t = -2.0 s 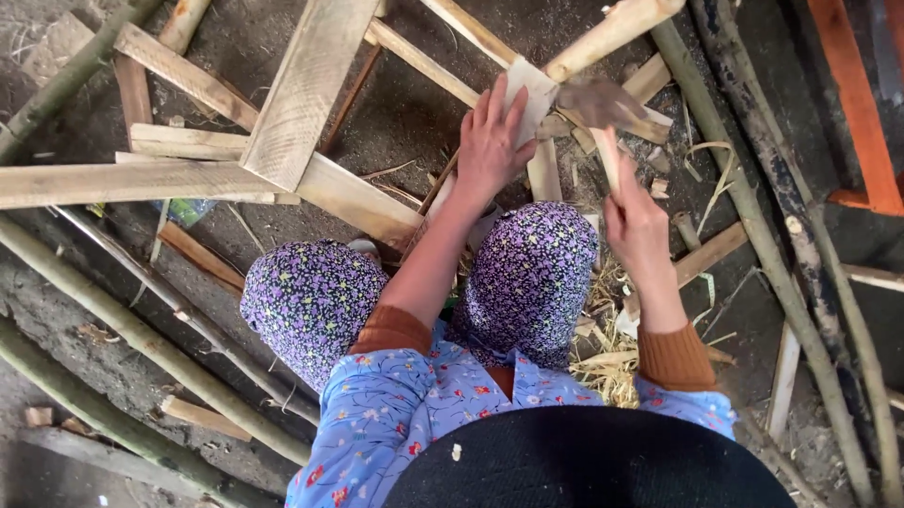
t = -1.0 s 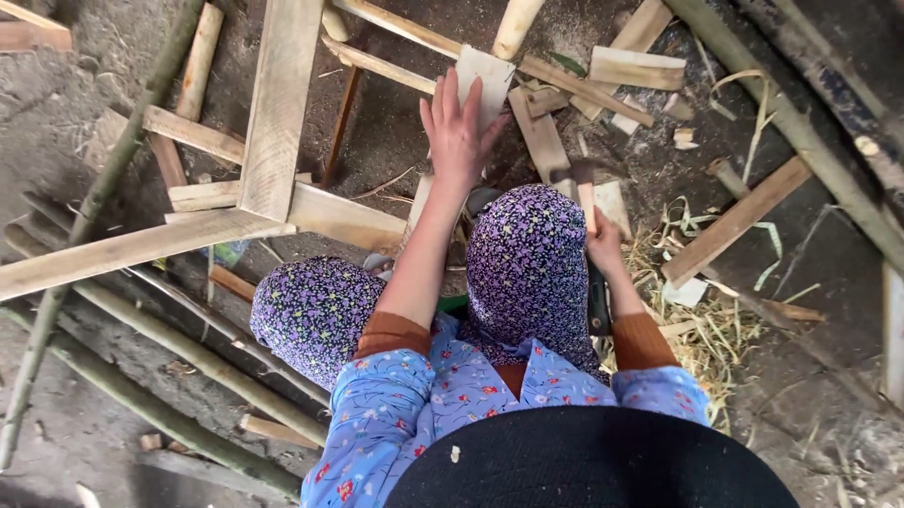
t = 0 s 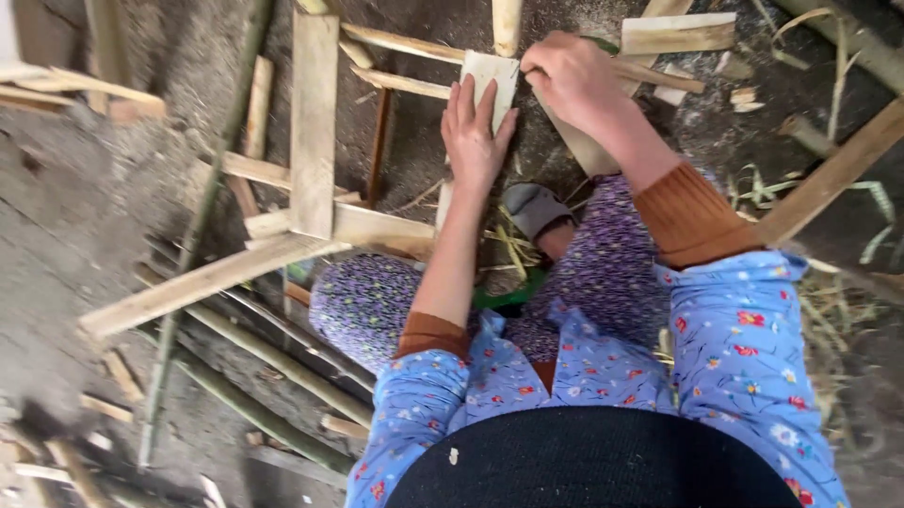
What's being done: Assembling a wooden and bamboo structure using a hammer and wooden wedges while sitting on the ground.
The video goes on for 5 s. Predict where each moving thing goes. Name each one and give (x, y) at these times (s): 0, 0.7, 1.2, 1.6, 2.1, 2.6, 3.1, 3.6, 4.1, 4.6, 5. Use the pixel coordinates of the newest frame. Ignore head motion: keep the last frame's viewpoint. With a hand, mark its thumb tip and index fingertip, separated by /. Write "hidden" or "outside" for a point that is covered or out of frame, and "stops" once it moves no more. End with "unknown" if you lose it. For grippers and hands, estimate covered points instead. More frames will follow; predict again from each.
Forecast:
small metal nail: hidden hidden hidden (519, 68) (534, 53) hidden hidden hidden outside (521, 31) (498, 96)
left hand: (512, 112)/(490, 83) (513, 118)/(493, 84) (513, 118)/(493, 85) (511, 116)/(491, 84) (512, 116)/(492, 83) (510, 112)/(494, 78) (505, 128)/(484, 94) (507, 133)/(481, 98) (503, 113)/(484, 80) (502, 108)/(486, 76) (501, 104)/(496, 87)
right hand: (527, 70)/(525, 65) (513, 82)/(514, 79) (512, 86)/(521, 69) (515, 77)/(518, 68) (540, 54)/(538, 45) (558, 20)/(549, 15) outside outside outside (542, 41)/(535, 39) (505, 101)/(501, 100)

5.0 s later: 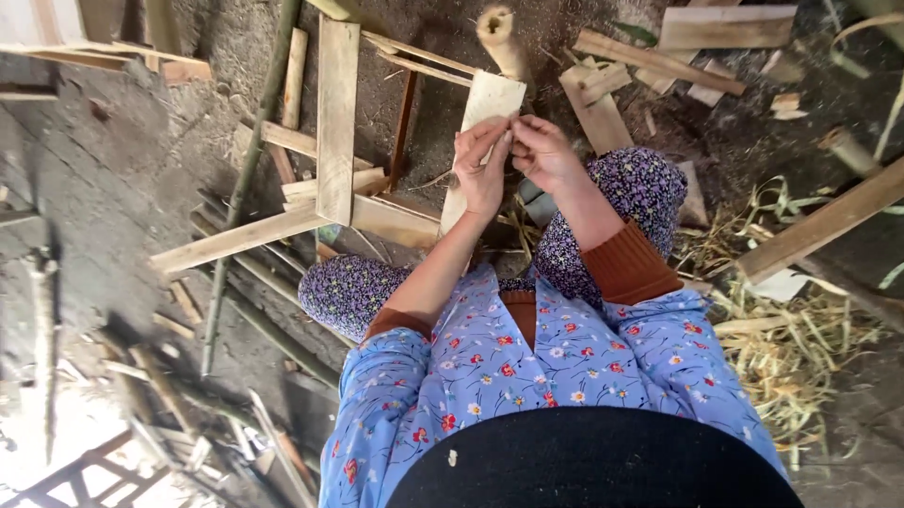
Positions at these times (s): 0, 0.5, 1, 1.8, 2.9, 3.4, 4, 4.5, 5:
pale flat wooden plank: (477, 158) (499, 169) (511, 170) (511, 175) (505, 173) (483, 167) (472, 164) (476, 170) (482, 172)
small metal nail: (510, 124) (550, 79) hidden hidden hidden hidden hidden hidden hidden
left hand: (509, 138)/(505, 122) (508, 98)/(505, 90) (517, 108)/(514, 104) (509, 113)/(509, 104) (495, 115)/(495, 108) (458, 121)/(461, 116) (464, 114)/(466, 109) (472, 113)/(473, 113) (477, 110)/(479, 108)
right hand: (519, 124)/(515, 123) (575, 83)/(571, 79) (579, 73)/(577, 73) (565, 82)/(562, 79) (537, 100)/(537, 98) (529, 95)/(532, 97) (514, 102)/(520, 100) (531, 116)/(524, 95) (527, 104)/(529, 92)

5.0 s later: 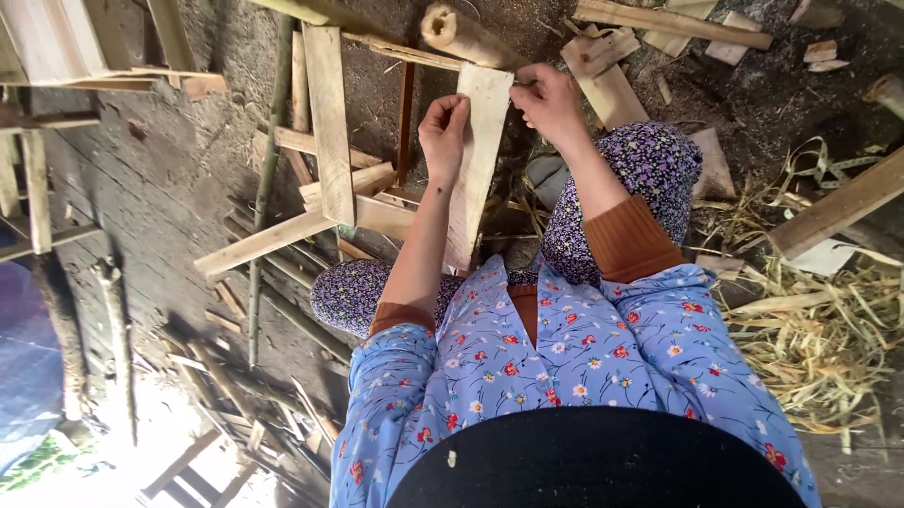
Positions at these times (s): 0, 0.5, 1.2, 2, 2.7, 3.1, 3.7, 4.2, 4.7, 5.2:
pale flat wooden plank: (475, 167) (486, 171) (498, 164) (493, 163) (482, 165) (477, 166) (478, 163) (475, 164) (479, 162) (487, 162)
left hand: (463, 103)/(465, 100) (486, 92)/(483, 85) (500, 90)/(497, 84) (497, 87)/(493, 78) (454, 93)/(455, 91) (453, 94)/(457, 98) (456, 92)/(458, 96) (459, 89)/(460, 91) (468, 87)/(467, 83) (496, 80)/(494, 76)
right hand: (514, 91)/(517, 77) (511, 90)/(515, 86) (517, 95)/(526, 91) (516, 100)/(525, 94) (526, 111)/(531, 85) (528, 101)/(532, 105) (488, 149)/(503, 170) (484, 148)/(494, 168) (486, 147)/(498, 163) (491, 154)/(498, 165)

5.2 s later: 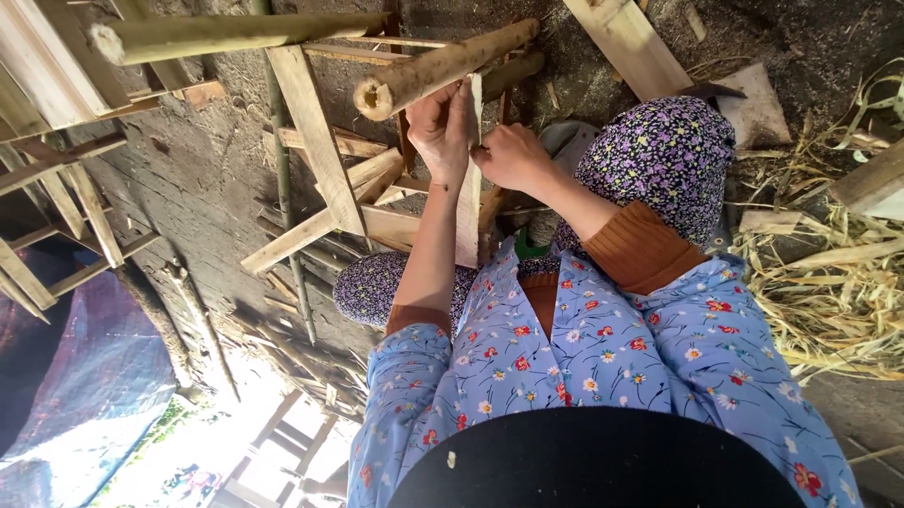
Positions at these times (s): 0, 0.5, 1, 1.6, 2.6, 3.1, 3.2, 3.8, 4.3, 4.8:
short greenish bamboo piece: (508, 75) (508, 75) (508, 75) (508, 75) (513, 141) (515, 165) (528, 153) (554, 159) (616, 78) (516, 109)
right hand: (477, 155)/(488, 163) (479, 159)/(491, 168) (479, 156)/(488, 159) (483, 154)/(487, 157) (507, 126)/(508, 132) (502, 183)/(511, 155) (520, 159)/(529, 133) (529, 162)/(537, 132) (609, 84)/(603, 63) (535, 123)/(515, 101)

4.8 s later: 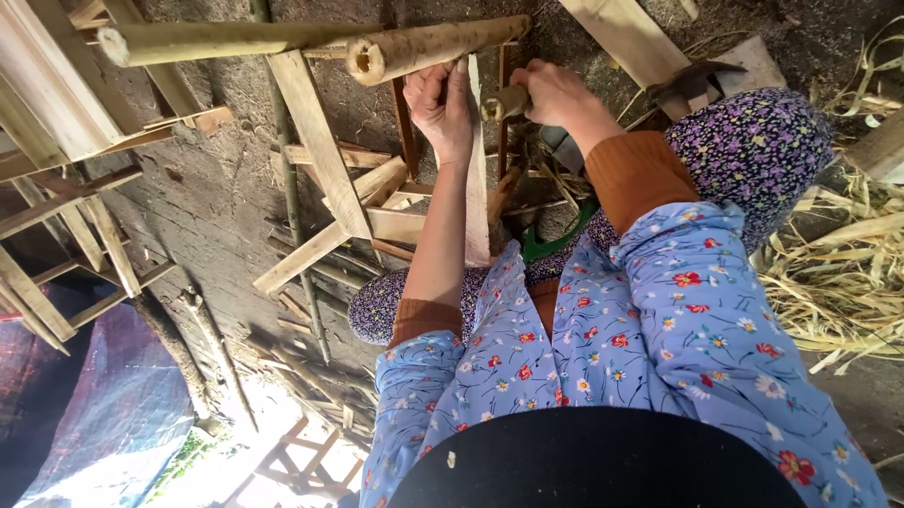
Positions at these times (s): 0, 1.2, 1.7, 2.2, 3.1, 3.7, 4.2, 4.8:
short greenish bamboo piece: (517, 99) (525, 81) (525, 81) (525, 83) (530, 68) (524, 75) (523, 62) (522, 61)
right hand: (538, 111)/(516, 92) (527, 109)/(512, 78) (514, 111)/(513, 71) (523, 102)/(512, 62) (507, 104)/(502, 68) (505, 106)/(495, 73) (500, 101)/(496, 57) (501, 97)/(514, 55)

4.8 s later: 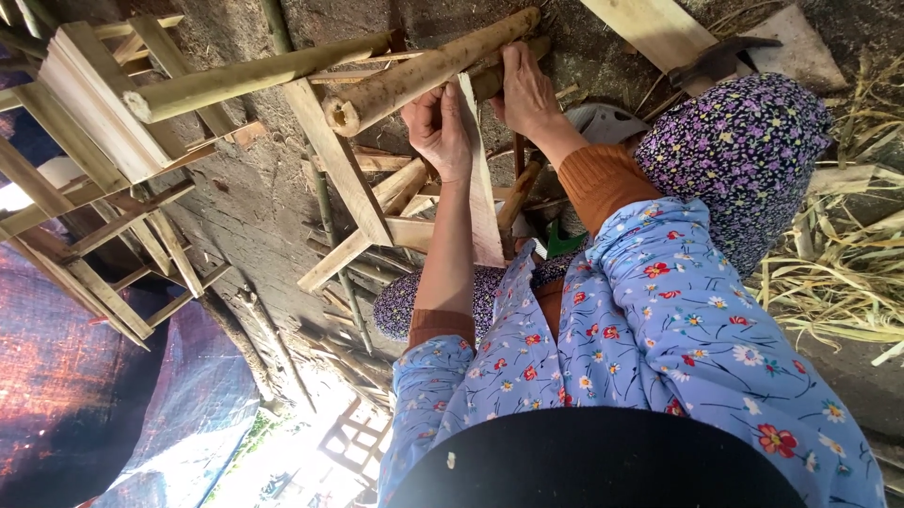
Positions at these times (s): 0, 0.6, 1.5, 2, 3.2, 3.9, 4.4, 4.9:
claw hammer: (720, 61) (720, 61) (720, 61) (720, 61) (720, 61) (720, 61) (720, 61) (728, 87)
pale flat wooden plank: (480, 171) (480, 172) (474, 178) (470, 180) (459, 180) (447, 177) (442, 172) (457, 166)
small metal nail: hidden hidden hidden hidden (446, 74) (428, 78) (419, 79) hidden
left hand: (450, 94)/(447, 85) (456, 91)/(445, 81) (450, 89)/(441, 77) (450, 85)/(440, 77) (452, 86)/(438, 74) (439, 85)/(425, 78) (436, 81)/(424, 76) (447, 71)/(440, 69)
right hand: (499, 98)/(508, 56) (501, 99)/(507, 53) (446, 83)/(456, 77) (442, 85)/(451, 78) (448, 71)/(452, 69) (428, 82)/(426, 75) (417, 86)/(412, 81) (443, 88)/(440, 73)

